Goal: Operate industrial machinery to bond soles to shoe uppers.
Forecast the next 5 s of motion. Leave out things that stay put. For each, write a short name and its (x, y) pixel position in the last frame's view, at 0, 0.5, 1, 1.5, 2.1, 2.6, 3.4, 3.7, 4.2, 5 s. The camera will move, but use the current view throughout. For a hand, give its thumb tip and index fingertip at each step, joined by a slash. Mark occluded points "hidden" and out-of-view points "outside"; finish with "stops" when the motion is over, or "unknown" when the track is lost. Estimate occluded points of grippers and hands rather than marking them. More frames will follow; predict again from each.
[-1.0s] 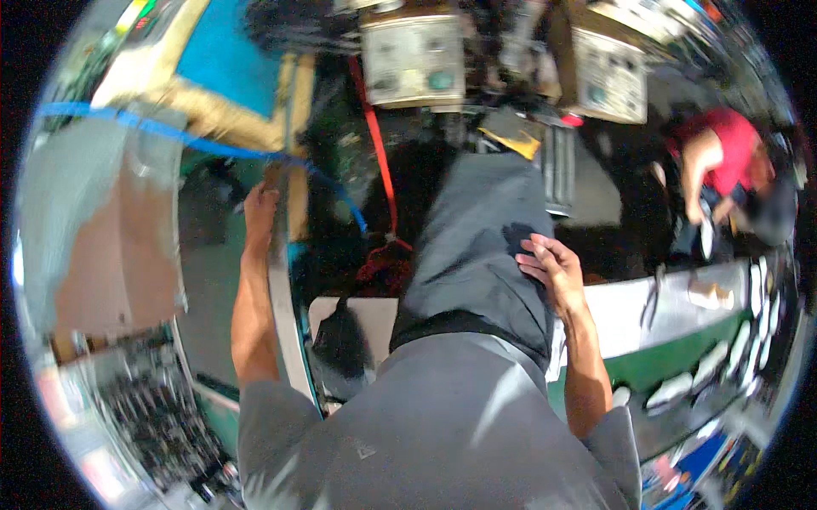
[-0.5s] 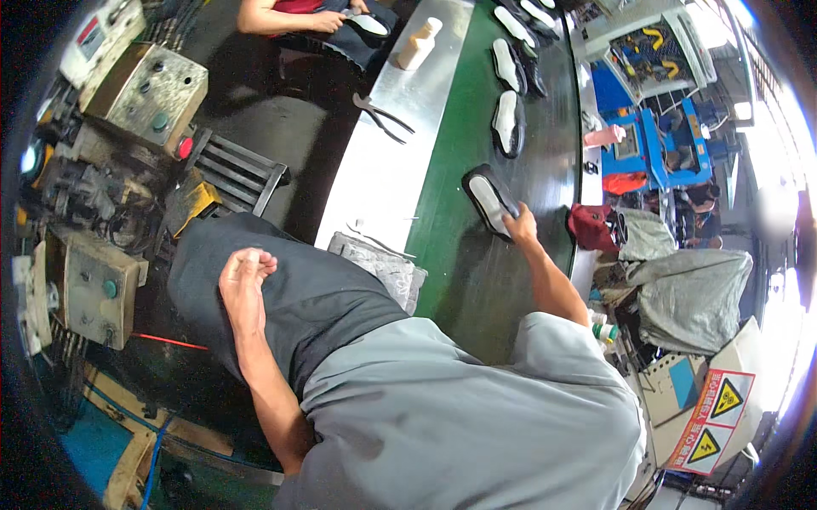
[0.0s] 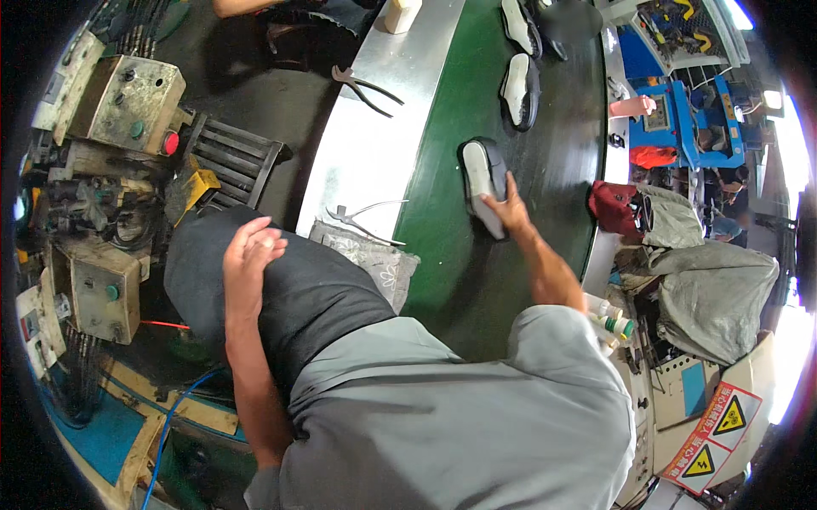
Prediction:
black shoe with white insole and loose upper edges: (485, 186) (228, 231) (128, 408) (124, 404) (137, 362) (145, 349) (170, 318) (174, 325) (134, 312) hidden
black shoe with white insole and crimped edges: hidden hidden hidden (52, 232) (52, 232) (52, 232) (52, 232) (52, 232) (52, 232) (58, 320)
left hand: (264, 236)/(265, 220) (285, 197)/(267, 181) (156, 313)/(154, 281) (164, 309)/(152, 288) (170, 313)/(159, 289) (180, 278)/(177, 262) (235, 297)/(207, 279) (259, 319)/(221, 288) (199, 301)/(200, 275) (61, 346)/(75, 288)
right hand: (481, 198)/(510, 172) (317, 186)/(312, 173) (234, 321)/(213, 269) (186, 321)/(161, 271) (189, 315)/(159, 258) (193, 282)/(177, 248) (246, 289)/(237, 243) (265, 294)/(236, 251) (266, 305)/(223, 279) (69, 239)/(42, 233)

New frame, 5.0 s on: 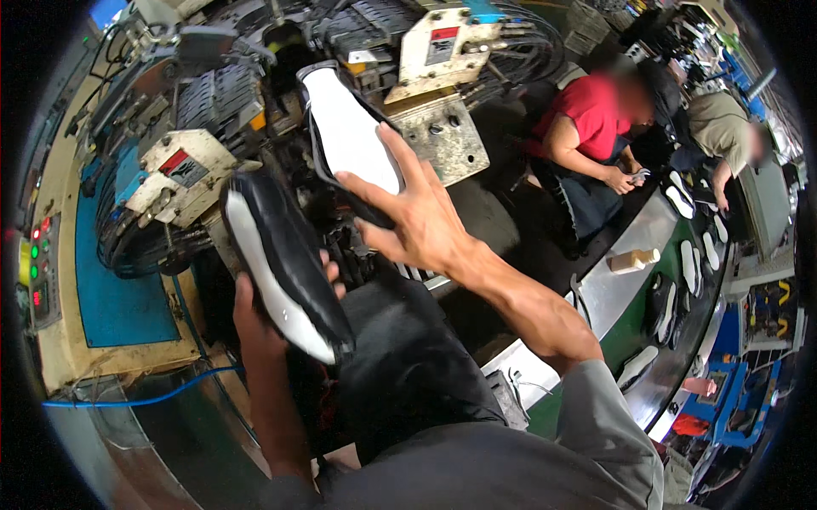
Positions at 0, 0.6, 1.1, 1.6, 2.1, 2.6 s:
black shoe with white insole and loose upper edges: (351, 140) (340, 151) (338, 157) (324, 157) (314, 130) (293, 79)
black shoe with white insole and crimped edges: (283, 268) (343, 373) (340, 372) (343, 370) (362, 365) (371, 336)
left hand: (234, 270)/(300, 244) (323, 371)/(332, 358) (311, 369)/(333, 363) (317, 368)/(337, 358) (335, 364)/(352, 347) (344, 329)/(364, 322)
right hand: (369, 227)/(345, 178) (379, 246)/(395, 193) (363, 238)/(365, 217) (353, 198)/(359, 145) (318, 195)/(302, 151) (285, 121)/(278, 84)

